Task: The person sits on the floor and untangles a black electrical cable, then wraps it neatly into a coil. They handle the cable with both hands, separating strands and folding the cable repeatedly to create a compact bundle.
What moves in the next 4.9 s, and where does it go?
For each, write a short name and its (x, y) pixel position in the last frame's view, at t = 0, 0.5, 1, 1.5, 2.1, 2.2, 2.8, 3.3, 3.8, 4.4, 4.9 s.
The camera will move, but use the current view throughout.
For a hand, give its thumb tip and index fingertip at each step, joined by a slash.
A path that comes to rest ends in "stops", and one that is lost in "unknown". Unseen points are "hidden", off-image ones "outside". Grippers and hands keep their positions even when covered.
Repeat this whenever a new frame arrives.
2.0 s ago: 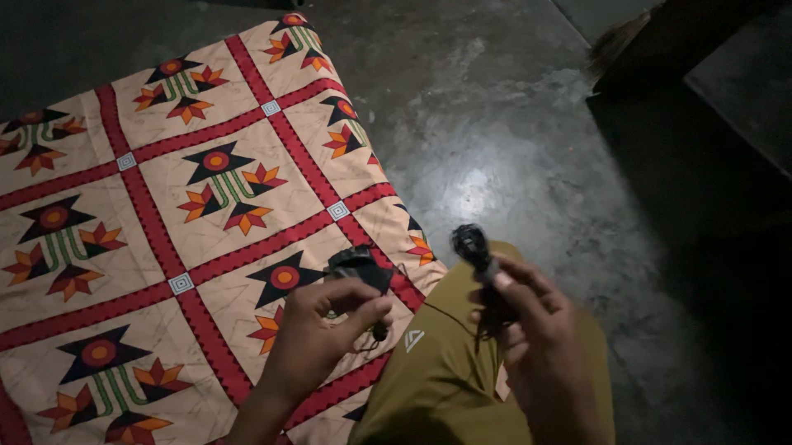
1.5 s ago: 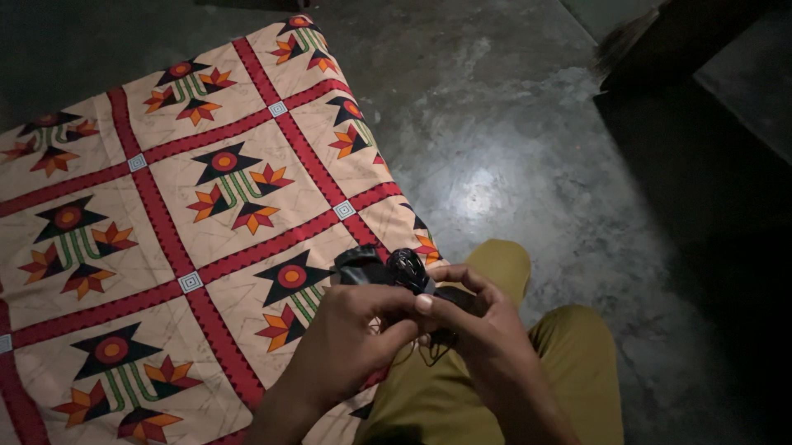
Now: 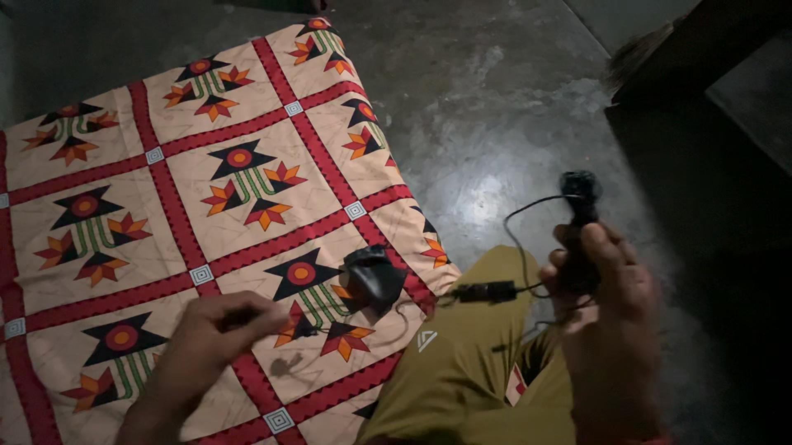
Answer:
black bundled microphone cable: (578, 229) (680, 218) (735, 233) (552, 249) (557, 263) (591, 268) (625, 279) (441, 292) (410, 298) (433, 287) (459, 277)
left hand: (282, 315)/(286, 318) (31, 312)/(17, 335) (29, 312)/(38, 318) (202, 285)/(194, 285) (404, 289)/(413, 280) (405, 289)/(410, 278) (369, 286)/(384, 281) (363, 276)/(376, 283) (369, 275)/(389, 283) (346, 254)/(355, 262) (357, 261)/(371, 257)
right hand: (594, 237)/(583, 232) (700, 214)/(687, 217) (759, 229)/(749, 226) (564, 247)/(558, 242) (570, 263)/(554, 266) (604, 263)/(591, 263) (642, 280)/(638, 282) (450, 294)/(454, 283) (406, 314)/(406, 294) (415, 302)/(427, 273) (437, 295)/(453, 258)

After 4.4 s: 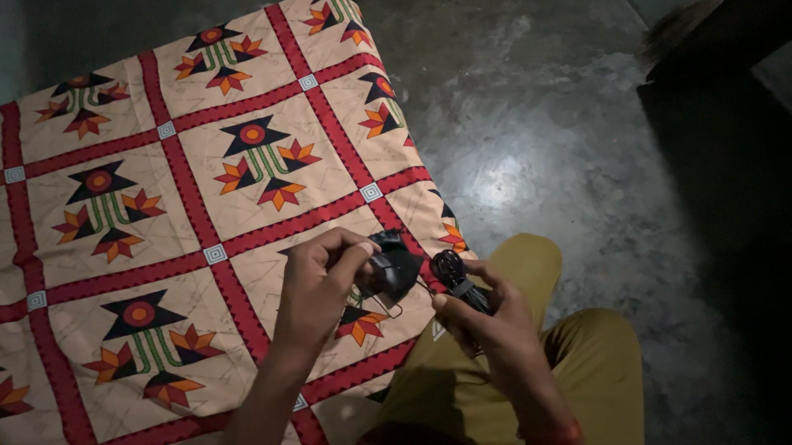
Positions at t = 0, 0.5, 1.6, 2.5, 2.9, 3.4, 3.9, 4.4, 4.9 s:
black bundled microphone cable: (459, 284) (488, 275) (593, 264) (542, 271) (459, 288) (444, 299) (443, 293) (462, 286) (483, 279)
left hand: (368, 246)/(377, 255) (378, 254)/(393, 249) (363, 269)/(362, 263) (378, 262)/(386, 271) (391, 253)/(405, 258) (412, 248)/(431, 258) (390, 245)/(401, 254) (423, 292)/(425, 287) (397, 262)/(391, 253)
right hand: (439, 299)/(452, 267) (464, 293)/(481, 253) (560, 276)/(583, 240) (516, 284)/(536, 253) (449, 307)/(441, 280) (426, 317)/(430, 316) (425, 311)/(433, 314) (440, 299)/(449, 311) (463, 289)/(477, 309)

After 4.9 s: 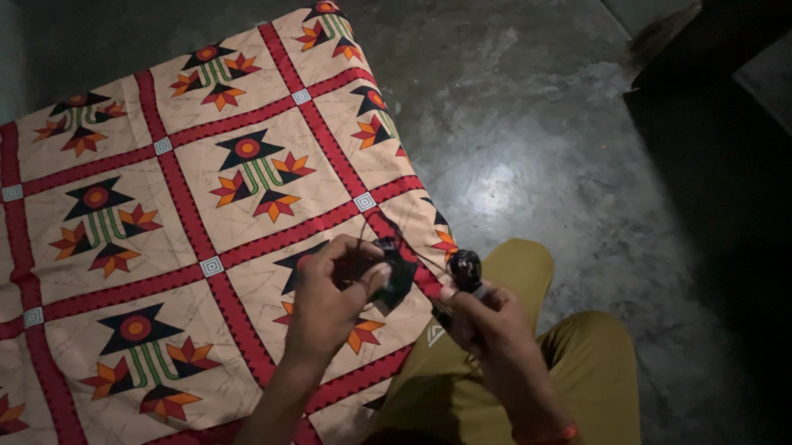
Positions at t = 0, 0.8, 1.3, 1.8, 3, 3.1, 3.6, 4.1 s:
black bundled microphone cable: (468, 282) (469, 275) (452, 284) (476, 280) (549, 276) (544, 276) (521, 281) (504, 287)
left hand: (385, 269)/(378, 260) (397, 287)/(397, 264) (415, 301)/(422, 273) (389, 264)/(407, 273) (318, 243)/(328, 231) (344, 257)/(345, 225) (441, 268)/(436, 254) (435, 236)/(441, 244)
right hand: (449, 292)/(464, 312) (453, 284)/(458, 303) (437, 300)/(455, 323) (463, 283)/(485, 310) (519, 269)/(522, 264) (513, 268)/(519, 264) (492, 282)/(495, 272) (481, 294)/(482, 282)

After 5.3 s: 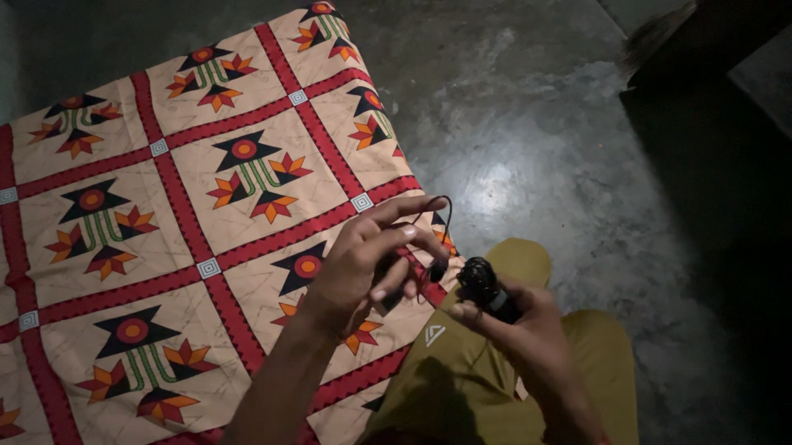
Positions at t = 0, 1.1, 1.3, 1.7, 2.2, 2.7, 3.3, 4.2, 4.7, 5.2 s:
black bundled microphone cable: (488, 292) (481, 278) (492, 283) (494, 284) (517, 280) (562, 286) (540, 277) (525, 277) (501, 281) (489, 291)
left hand: (407, 228)/(437, 208) (396, 239)/(427, 203) (414, 242)/(424, 231) (419, 247)/(427, 272) (342, 203)/(369, 202) (245, 146)/(261, 142) (443, 312)/(445, 253) (421, 244)/(433, 267) (415, 222)/(415, 242) (357, 192)/(361, 220)
right hand: (457, 310)/(461, 292) (465, 289)/(465, 301) (466, 291)/(467, 295) (469, 292)/(466, 292) (492, 289)/(495, 302) (537, 305)/(531, 299) (520, 288)/(511, 292) (499, 288)/(507, 297) (471, 297)/(466, 268) (461, 315)/(457, 298)

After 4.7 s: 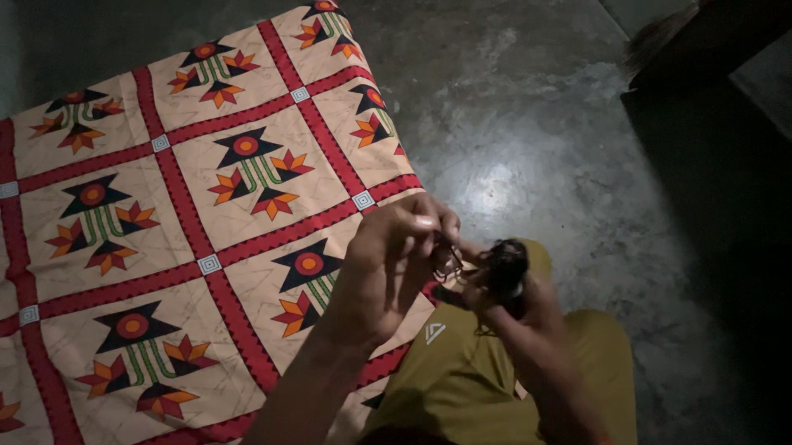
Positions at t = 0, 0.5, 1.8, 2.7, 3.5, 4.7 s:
black bundled microphone cable: (505, 278) (493, 288) (550, 278) (519, 259) (401, 254) (403, 272)
left hand: (420, 218)/(420, 238) (362, 188)/(366, 215) (467, 296)/(459, 272) (439, 336)/(438, 326) (344, 293)/(365, 302) (365, 253)/(355, 247)
right hand: (474, 295)/(469, 265) (464, 312)/(459, 295) (519, 287)/(513, 281) (517, 240)/(494, 248) (405, 245)/(415, 240) (414, 330)/(422, 325)

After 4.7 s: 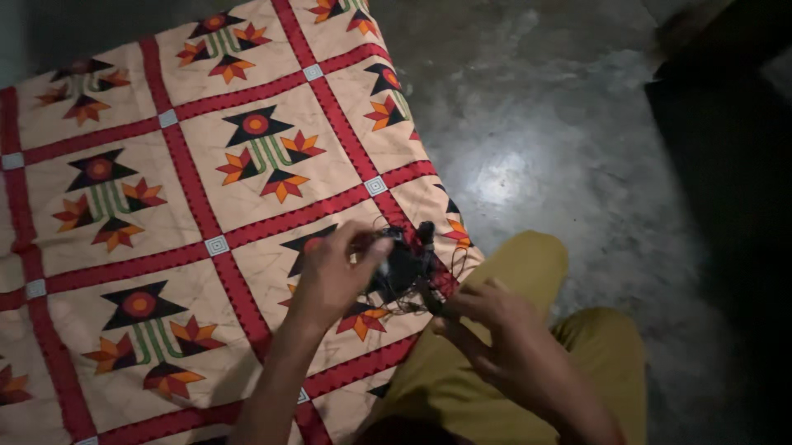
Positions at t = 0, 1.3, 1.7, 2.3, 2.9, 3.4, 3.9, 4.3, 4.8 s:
black bundled microphone cable: (427, 262) (436, 251) (439, 248) (426, 254) (432, 253) (437, 255) (440, 257) (437, 255) (437, 248)
left hand: (386, 240)/(375, 232) (434, 253)/(457, 267) (461, 268)/(465, 291) (400, 215)/(408, 256) (437, 253)/(442, 277) (429, 265)/(447, 283) (423, 270)/(449, 275) (432, 264)/(454, 263) (455, 259)/(455, 264)
right hand: (438, 324)/(446, 318) (488, 254)/(482, 249) (474, 260)/(469, 251) (440, 306)/(427, 295) (453, 280)/(457, 262) (478, 263)/(484, 252) (488, 253)/(488, 242) (475, 258)/(467, 252) (477, 259)/(467, 255)

